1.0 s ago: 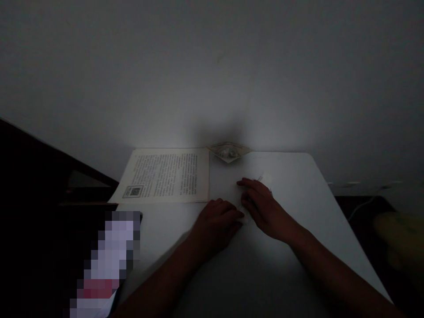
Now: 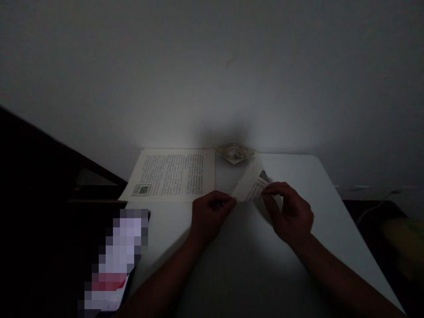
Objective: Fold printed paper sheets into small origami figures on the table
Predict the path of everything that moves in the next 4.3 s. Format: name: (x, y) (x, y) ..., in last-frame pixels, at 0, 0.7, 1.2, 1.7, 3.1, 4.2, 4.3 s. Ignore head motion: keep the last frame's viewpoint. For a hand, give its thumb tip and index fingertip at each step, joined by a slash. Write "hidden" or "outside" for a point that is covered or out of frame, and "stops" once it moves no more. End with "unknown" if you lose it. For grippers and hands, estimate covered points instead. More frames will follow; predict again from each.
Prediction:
partly folded printed paper sheet: (254, 184) (270, 180) (264, 181) (267, 182) (264, 180) (251, 223) (252, 228)
left hand: (235, 202)/(232, 203) (248, 211)/(234, 206) (255, 217)/(253, 234) (247, 214)/(244, 230) (246, 215)/(242, 231) (237, 209)/(233, 220) (241, 216)/(237, 226)
right hand: (266, 199)/(266, 196) (250, 210)/(259, 231) (252, 212)/(259, 237) (249, 209)/(260, 231) (246, 211)/(256, 232) (269, 194)/(260, 197) (263, 197)/(265, 205)

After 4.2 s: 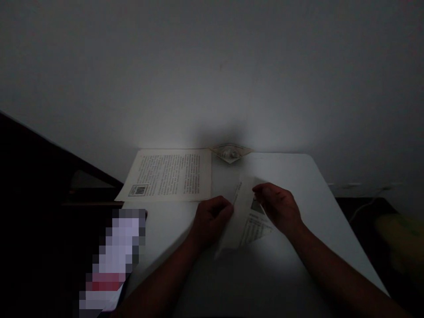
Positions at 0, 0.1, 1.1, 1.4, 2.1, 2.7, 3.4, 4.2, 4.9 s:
partly folded printed paper sheet: (246, 221) (248, 225) (240, 246) (239, 250) (239, 249) (238, 257) (237, 257) (240, 250) (235, 238)
left hand: (232, 208)/(229, 218) (237, 214)/(232, 224) (244, 214)/(241, 224) (244, 216)/(242, 225) (245, 218)/(241, 228) (244, 219)/(238, 231) (244, 221)/(241, 229) (240, 214)/(237, 223) (226, 205)/(225, 214)
right hand: (263, 192)/(256, 195) (257, 195)/(260, 203) (252, 213)/(245, 213) (252, 213)/(245, 211) (246, 214)/(247, 216) (245, 219)/(248, 219) (245, 215)/(247, 217) (242, 215)/(246, 217) (240, 218)/(245, 220)

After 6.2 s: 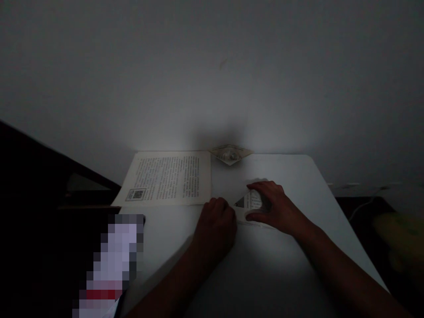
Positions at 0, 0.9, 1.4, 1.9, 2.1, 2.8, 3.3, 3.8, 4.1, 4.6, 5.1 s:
partly folded printed paper sheet: (249, 208) (257, 211) (259, 212) (259, 209) (257, 206) (253, 202) (252, 199) (249, 194) (250, 194) (253, 191) (250, 187)
left hand: (233, 217)/(234, 218) (249, 222)/(251, 200) (254, 216)/(252, 192) (254, 215)/(251, 190) (253, 216)/(249, 190) (253, 213)/(248, 195) (247, 202)/(247, 191) (236, 199)/(238, 182) (243, 206)/(241, 185) (244, 202)/(248, 185) (242, 199)/(243, 181)
right hand: (248, 215)/(247, 187) (257, 195)/(256, 190) (270, 208)/(274, 206) (265, 200)/(266, 197) (262, 195)/(261, 191) (261, 218)/(258, 199) (261, 213)/(257, 200) (259, 210)/(257, 197) (259, 209)/(258, 195) (261, 207)/(259, 193) (265, 199)/(263, 188)

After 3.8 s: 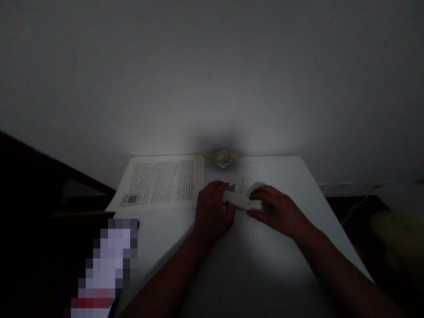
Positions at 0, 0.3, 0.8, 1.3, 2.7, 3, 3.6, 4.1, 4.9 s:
partly folded printed paper sheet: (241, 197) (243, 197) (244, 194) (241, 190) (260, 198) (258, 199) (262, 212) (252, 207) (246, 197)
left hand: (229, 202)/(230, 186) (236, 209)/(234, 188) (236, 205)/(238, 188) (233, 201)/(234, 184) (255, 224)/(248, 185) (256, 221)/(244, 182) (251, 213)/(246, 189) (239, 200)/(236, 184) (235, 191)/(234, 185)
right hand: (251, 212)/(250, 199) (251, 211)/(250, 197) (253, 209)/(251, 196) (256, 201)/(255, 191) (258, 200)/(251, 188) (256, 204)/(251, 188) (259, 220)/(267, 258) (259, 211)/(256, 246) (243, 233)/(245, 247)

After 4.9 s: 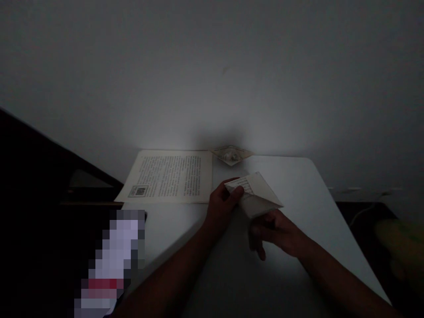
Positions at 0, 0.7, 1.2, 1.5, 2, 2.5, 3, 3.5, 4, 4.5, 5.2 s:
partly folded printed paper sheet: (254, 194) (260, 192) (260, 191) (257, 186) (266, 198) (253, 198) (254, 202) (252, 204) (252, 207) (246, 210) (249, 216)
left hand: (243, 188)/(242, 182) (252, 199)/(242, 189) (259, 209)/(252, 191) (252, 199)/(247, 188) (260, 211)/(255, 196) (256, 206)/(249, 192) (254, 207)/(251, 201) (252, 208)/(250, 205) (253, 213)/(249, 199) (254, 212)/(243, 200) (258, 217)/(248, 202)
right hand: (250, 230)/(252, 244) (253, 208)/(256, 221) (255, 208)/(257, 213) (261, 206)/(260, 198) (292, 199)/(285, 178) (276, 196)/(276, 188) (274, 202)/(274, 192) (273, 203)/(273, 197) (268, 203)/(271, 201) (261, 205)/(262, 202) (264, 201)/(267, 213)

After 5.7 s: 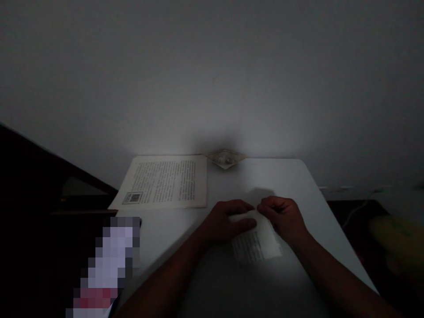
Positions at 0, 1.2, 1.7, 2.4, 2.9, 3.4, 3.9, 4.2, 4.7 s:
partly folded printed paper sheet: (255, 237) (243, 242) (243, 240) (243, 243) (252, 220) (247, 223) (247, 225) (246, 229) (248, 232)
right hand: (256, 209)/(264, 217) (244, 213)/(251, 219) (248, 210)/(255, 219) (245, 214)/(253, 221) (263, 201)/(268, 212) (259, 206)/(262, 214) (259, 207)/(264, 216) (258, 210)/(262, 218) (256, 212)/(260, 220)

